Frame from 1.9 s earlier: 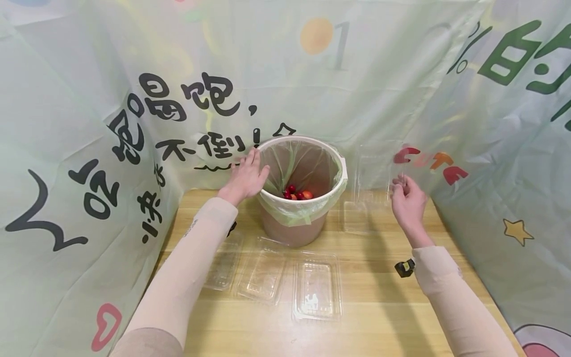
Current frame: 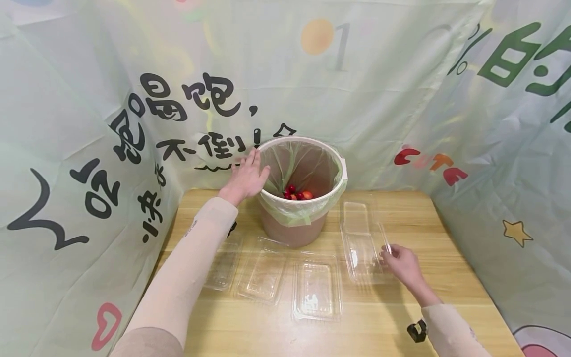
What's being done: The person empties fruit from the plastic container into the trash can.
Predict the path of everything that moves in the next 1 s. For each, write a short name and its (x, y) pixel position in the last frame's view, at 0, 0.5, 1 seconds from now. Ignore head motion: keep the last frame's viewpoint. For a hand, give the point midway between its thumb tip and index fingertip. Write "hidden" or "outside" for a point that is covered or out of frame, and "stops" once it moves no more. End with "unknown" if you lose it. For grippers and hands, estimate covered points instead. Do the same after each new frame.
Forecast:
clear plastic container: (364, 253) (360, 264) (361, 268)

